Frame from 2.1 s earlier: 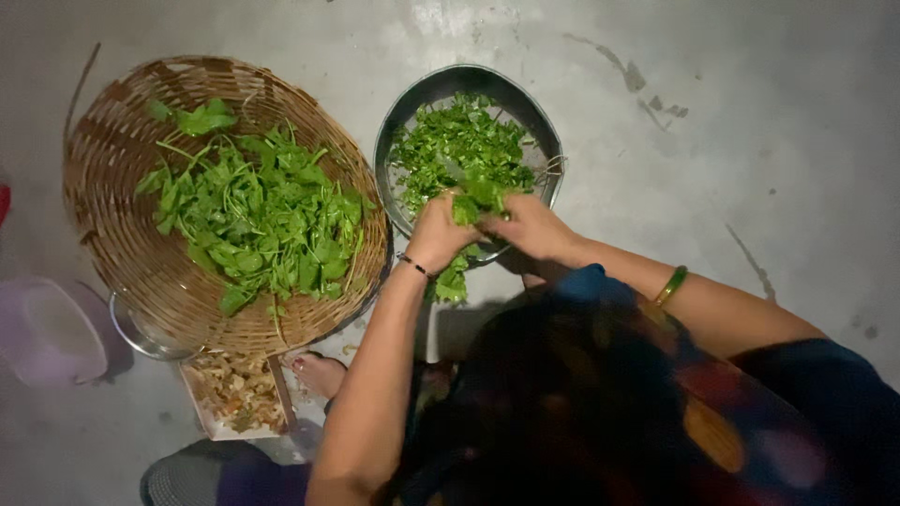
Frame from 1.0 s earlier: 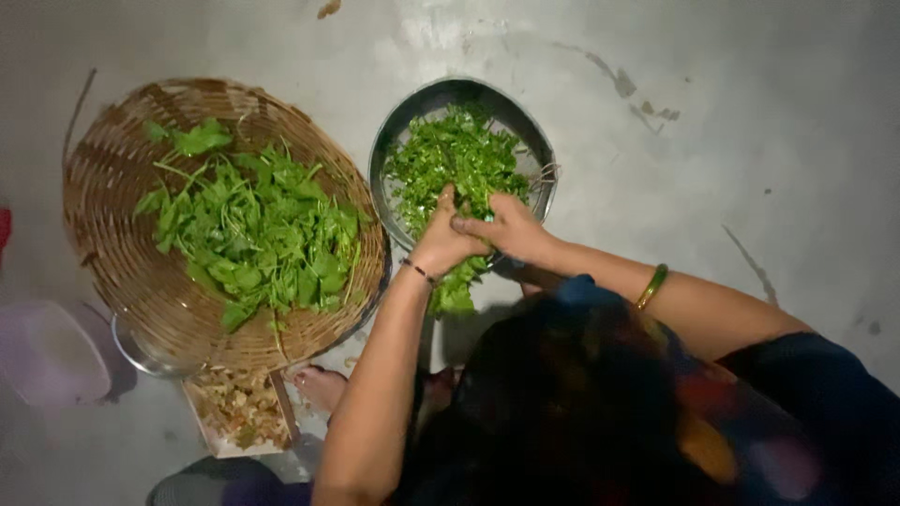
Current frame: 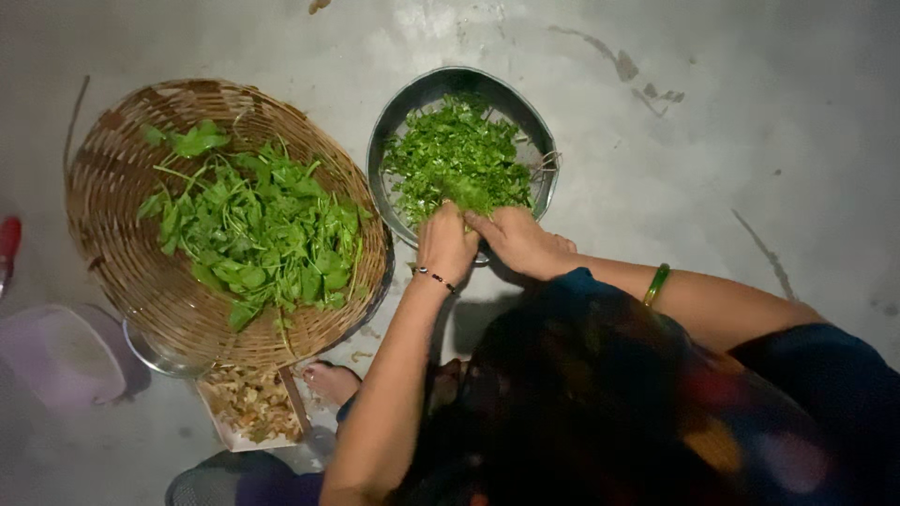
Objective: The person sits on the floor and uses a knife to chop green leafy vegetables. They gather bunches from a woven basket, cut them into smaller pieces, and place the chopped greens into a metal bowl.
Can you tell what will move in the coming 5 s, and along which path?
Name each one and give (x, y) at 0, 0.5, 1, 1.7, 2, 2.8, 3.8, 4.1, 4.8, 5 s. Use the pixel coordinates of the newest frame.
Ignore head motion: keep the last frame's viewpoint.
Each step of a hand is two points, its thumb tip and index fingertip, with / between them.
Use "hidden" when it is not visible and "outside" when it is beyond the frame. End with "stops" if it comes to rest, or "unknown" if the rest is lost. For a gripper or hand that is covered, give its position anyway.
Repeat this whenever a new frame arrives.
knife with turquoise handle: (475, 205) (471, 202) (478, 203) (476, 202) (477, 201) (475, 207) (481, 185) (472, 196) (475, 203) (477, 209)
bunch of leafy greens: (460, 225) (464, 223) (461, 219) (462, 214) stops
left hand: (470, 229)/(458, 223) (479, 234)/(476, 211) (478, 229)/(467, 201) (476, 225)/(464, 215) (475, 224)/(467, 215) (477, 224)/(468, 217) (469, 227)/(465, 216) (477, 222)/(466, 206) (479, 226)/(475, 212) (476, 225)/(470, 218)
right hand: (470, 217)/(497, 238) (470, 220)/(489, 216) (473, 215)/(484, 222) (470, 214)/(491, 222) (470, 206)/(499, 230) (474, 214)/(500, 229) (476, 226)/(477, 200) (474, 216)/(481, 216) (474, 218)/(492, 218) (475, 215)/(483, 222)

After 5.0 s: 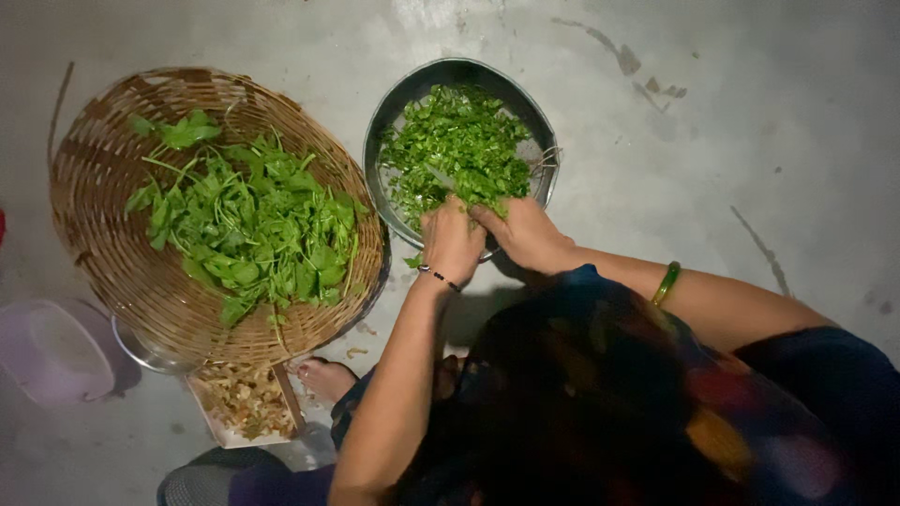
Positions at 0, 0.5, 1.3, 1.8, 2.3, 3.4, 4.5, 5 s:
knife with turquoise handle: (477, 205) (481, 180) (488, 187) (476, 182) (474, 193) (474, 196) (475, 203) (471, 189)
left hand: (475, 222)/(468, 214) (478, 227)/(450, 170) (467, 200)/(459, 190) (457, 200)/(453, 196) (467, 197)/(465, 198) (468, 202)/(462, 193) (469, 211)/(468, 201) (462, 204)/(453, 194)
right hand: (475, 212)/(482, 219) (475, 217)/(472, 196) (472, 181)/(480, 204) (478, 207)/(482, 208) (478, 192)/(491, 214) (482, 196)/(489, 214) (477, 193)/(492, 225) (477, 206)/(485, 211)

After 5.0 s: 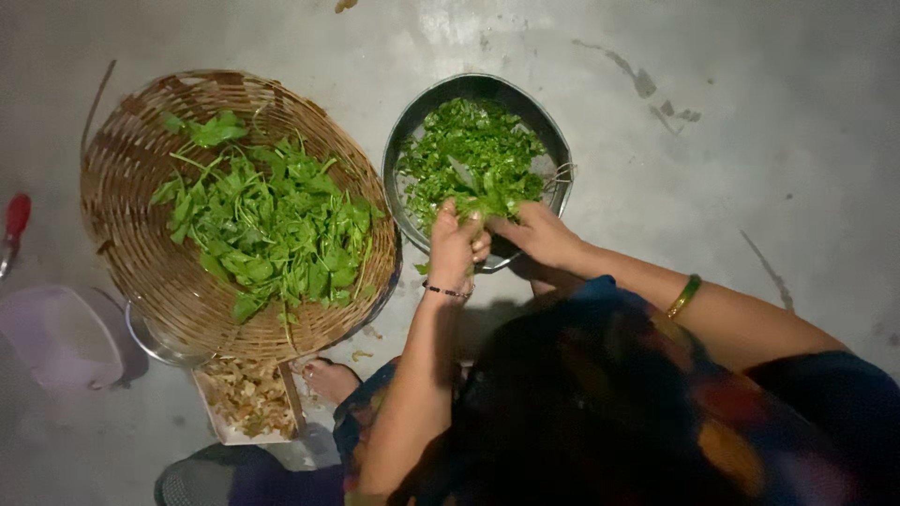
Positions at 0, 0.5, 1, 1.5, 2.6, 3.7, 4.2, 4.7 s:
knife with turquoise handle: (487, 200) (490, 224) (489, 204) (494, 224) (494, 196) (494, 210) (491, 208) (514, 187)
left hand: (477, 213)/(469, 203) (473, 224)/(478, 214) (481, 214)/(468, 198) (475, 221)/(471, 207) (479, 212)/(468, 205) (486, 209)/(478, 207) (479, 214)/(477, 204) (472, 207)/(456, 186)
right hand: (492, 216)/(499, 222) (492, 208)/(511, 244) (493, 216)/(508, 236) (498, 205)/(511, 244) (498, 207)/(506, 229) (496, 205)/(512, 236) (496, 211)/(504, 226) (509, 191)/(532, 216)

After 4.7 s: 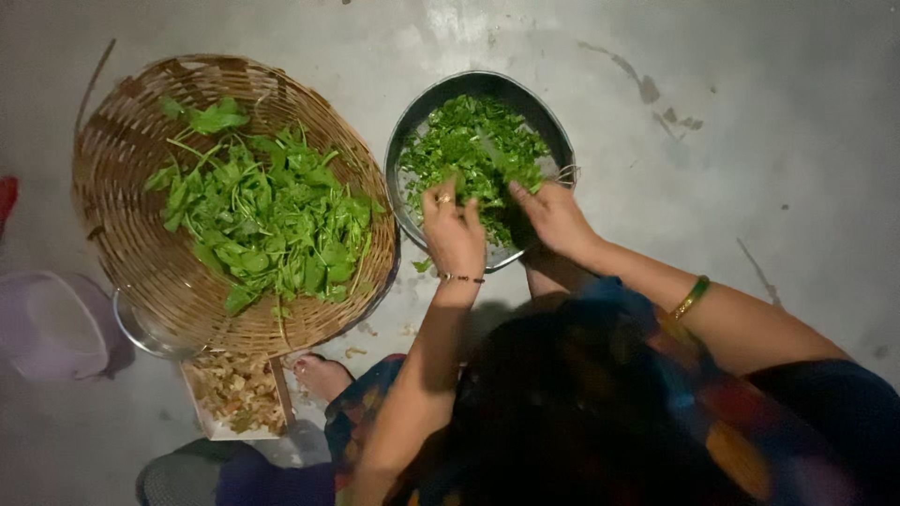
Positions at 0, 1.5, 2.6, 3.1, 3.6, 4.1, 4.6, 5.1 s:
knife with turquoise handle: (517, 186) (515, 182) (486, 207) (494, 174) (516, 196) (532, 175) (554, 153) (527, 164)
left hand: (475, 204)/(459, 183) (471, 208)/(463, 196) (491, 277)/(481, 292) (497, 240)/(484, 259) (471, 209)/(461, 194) (483, 236)/(455, 192) (469, 227)/(464, 198) (432, 242)/(435, 214)
right hand: (513, 190)/(534, 216) (513, 191)/(509, 191) (512, 200)/(503, 183) (481, 197)/(480, 198) (506, 195)/(483, 179) (531, 203)/(506, 176) (513, 187)/(489, 167) (530, 186)/(513, 163)

